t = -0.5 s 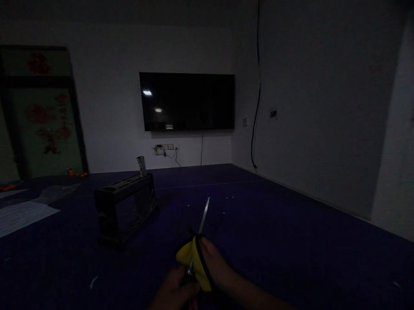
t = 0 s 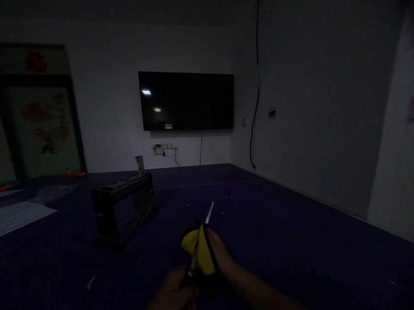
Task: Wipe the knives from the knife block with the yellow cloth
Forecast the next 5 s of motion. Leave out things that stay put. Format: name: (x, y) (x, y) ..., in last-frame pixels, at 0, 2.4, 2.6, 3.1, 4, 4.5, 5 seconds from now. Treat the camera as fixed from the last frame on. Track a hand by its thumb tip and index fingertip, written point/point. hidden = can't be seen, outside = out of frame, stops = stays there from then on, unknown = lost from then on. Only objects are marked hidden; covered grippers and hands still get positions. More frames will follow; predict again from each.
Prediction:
honing steel with black handle: (200, 241) (184, 235) (183, 235) (191, 239) (183, 234) stops
yellow and gray cloth: (201, 251) (193, 270) (195, 270) (195, 271) (192, 274) stops
left hand: (198, 293)/(198, 286) (190, 264)/(192, 276) (190, 262)/(191, 277) (193, 272)/(197, 274) (189, 268)/(188, 272) (190, 268)/(189, 269) (190, 265)/(189, 266)
right hand: (204, 228)/(196, 234) (191, 252)/(180, 256) (193, 250)/(181, 253) (193, 254)/(182, 258) (194, 259)/(180, 260) (191, 259)/(181, 267) (191, 258)/(182, 266)

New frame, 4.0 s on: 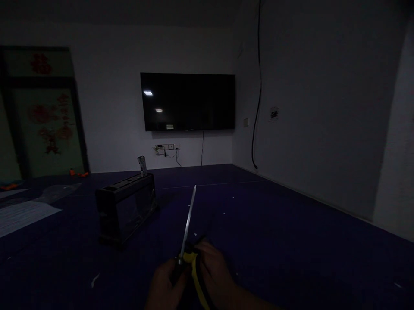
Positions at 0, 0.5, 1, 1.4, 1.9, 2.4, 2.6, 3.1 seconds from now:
honing steel with black handle: (186, 234) (188, 233) (187, 233) (192, 234) (192, 232) (196, 234) (197, 233) (192, 230)
left hand: (191, 268)/(190, 271) (192, 267)/(191, 269) (193, 264)/(191, 266) (191, 271)/(190, 268) (191, 262)/(182, 270) (189, 264)/(183, 270) (191, 264)/(184, 267) (191, 261)/(192, 268)
right hand: (196, 258)/(182, 260) (193, 259)/(184, 267) (193, 257)/(185, 265) (192, 258)/(184, 266) (195, 265)/(194, 275) (191, 258)/(187, 266) (193, 255)/(187, 262) (192, 254)/(188, 260)

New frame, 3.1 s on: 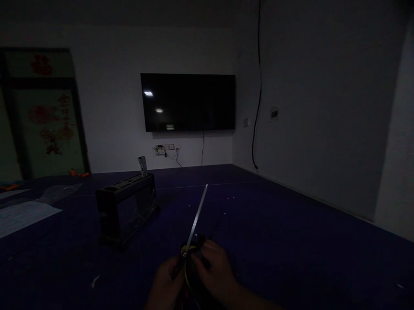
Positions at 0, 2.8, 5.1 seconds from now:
honing steel with black handle: (193, 231) (98, 155) (134, 171)
yellow and gray cloth: (192, 272) (195, 285) (201, 287)
left hand: (191, 262)/(193, 269) (76, 132)/(83, 139) (127, 192)/(106, 191)
right hand: (193, 254)/(189, 260) (185, 276)/(186, 282) (189, 287)/(185, 271)

